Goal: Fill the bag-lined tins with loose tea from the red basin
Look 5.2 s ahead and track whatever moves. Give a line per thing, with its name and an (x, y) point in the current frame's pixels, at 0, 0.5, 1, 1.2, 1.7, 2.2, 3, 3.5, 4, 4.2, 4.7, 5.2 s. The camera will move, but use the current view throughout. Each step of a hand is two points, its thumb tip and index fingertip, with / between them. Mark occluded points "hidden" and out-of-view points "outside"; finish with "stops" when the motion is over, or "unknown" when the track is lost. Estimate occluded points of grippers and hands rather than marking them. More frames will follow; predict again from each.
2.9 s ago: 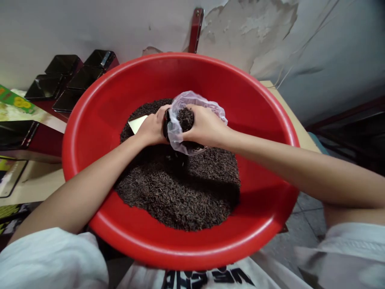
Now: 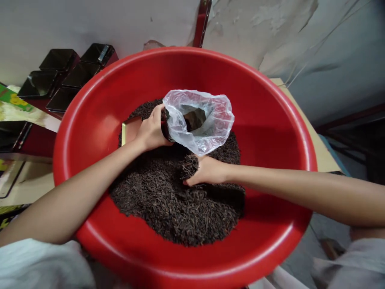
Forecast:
dark red tin lined with a clear plastic bag: (190, 123) (186, 134) (179, 119) (183, 112) (184, 109) (186, 113) (192, 127) (186, 131) (185, 117) (180, 107) (177, 105) (196, 136)
left hand: (173, 141)/(168, 108) (170, 146)/(177, 116) (173, 140)/(166, 107) (174, 136)/(163, 105) (175, 136)/(163, 105) (176, 138)/(167, 107) (171, 145)/(170, 111) (174, 146)/(174, 113) (174, 140)/(165, 107) (173, 135)/(159, 104) (172, 131)/(156, 105) (172, 147)/(176, 114)
right hand: (183, 182)/(178, 162) (197, 156)/(195, 139) (185, 128)/(184, 117) (182, 171)/(186, 158) (186, 215)/(167, 165) (184, 204)/(173, 174) (203, 208)/(185, 185) (207, 116)/(197, 120) (208, 131)/(209, 131) (222, 110)/(217, 112) (188, 152)/(202, 143) (185, 176)/(183, 153)

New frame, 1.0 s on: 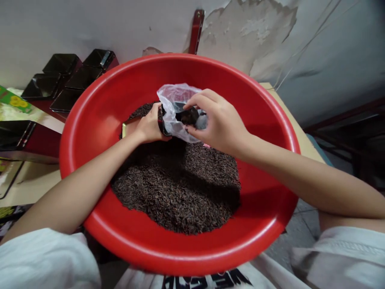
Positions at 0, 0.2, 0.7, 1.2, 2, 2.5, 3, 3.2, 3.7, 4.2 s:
dark red tin lined with a clear plastic bag: (178, 118) (182, 112) (182, 109) (184, 112) (190, 126) (185, 129) (184, 117) (179, 107) (176, 105) (194, 134)
left hand: (172, 138)/(166, 107) (174, 134)/(162, 106) (175, 135)/(163, 106) (175, 136)/(166, 107) (171, 143)/(169, 111) (173, 144)/(173, 113) (173, 138)/(165, 108) (172, 133)/(159, 105) (172, 130)/(156, 105) (172, 145)/(175, 113)
right hand: (185, 124)/(183, 115) (182, 164)/(185, 154) (186, 208)/(167, 162) (184, 198)/(172, 171) (202, 191)/(185, 175) (204, 112)/(194, 117) (205, 125)/(205, 126) (217, 108)/(212, 111) (187, 150)/(200, 142) (184, 172)/(182, 152)

